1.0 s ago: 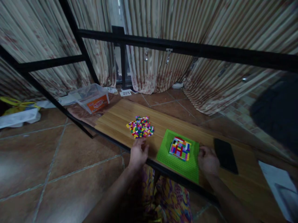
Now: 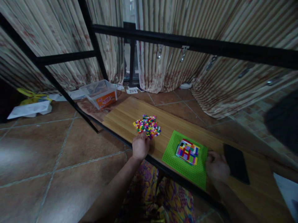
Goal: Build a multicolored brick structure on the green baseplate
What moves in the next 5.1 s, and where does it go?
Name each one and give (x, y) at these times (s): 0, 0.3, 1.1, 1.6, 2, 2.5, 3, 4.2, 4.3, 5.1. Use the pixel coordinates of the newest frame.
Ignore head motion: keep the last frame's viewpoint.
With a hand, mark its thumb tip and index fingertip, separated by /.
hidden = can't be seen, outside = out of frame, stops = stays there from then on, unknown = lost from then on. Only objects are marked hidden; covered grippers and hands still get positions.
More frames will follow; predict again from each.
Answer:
left hand: (148, 139)/(148, 133) (150, 139)/(149, 132) (149, 132)/(150, 131) (185, 148)/(188, 149) (188, 148)/(189, 148) (186, 147)/(188, 146) (184, 143)/(184, 136) (188, 145)/(188, 139) (188, 145)/(187, 138) (149, 140)/(150, 136)

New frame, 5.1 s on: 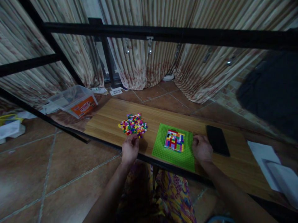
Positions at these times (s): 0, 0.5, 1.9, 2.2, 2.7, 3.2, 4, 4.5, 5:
left hand: (137, 139)/(138, 136) (142, 138)/(143, 137) (177, 139)/(177, 141) (175, 139)/(175, 133) (176, 139)/(173, 130) (175, 141)/(170, 128) (168, 134)/(171, 129) (143, 140)/(144, 136) (140, 138)/(141, 138)

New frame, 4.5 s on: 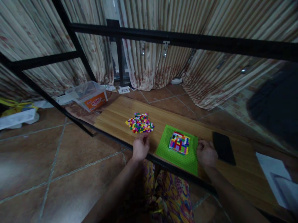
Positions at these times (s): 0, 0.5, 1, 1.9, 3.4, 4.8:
small red brick: hidden hidden (164, 140) (182, 137) (181, 135) hidden
left hand: (148, 138)/(149, 135) (146, 136)/(146, 136) (164, 141)/(165, 141) (183, 141)/(184, 142) (184, 137)/(182, 132) (136, 134)/(138, 132)

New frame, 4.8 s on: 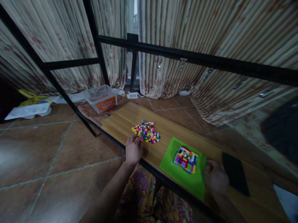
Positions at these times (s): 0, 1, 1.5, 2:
small toy brick: hidden (184, 157) (192, 154) (194, 154)
left hand: (141, 142)/(143, 140) (185, 157)/(185, 157) (189, 159)/(194, 158) (191, 158)/(196, 157)

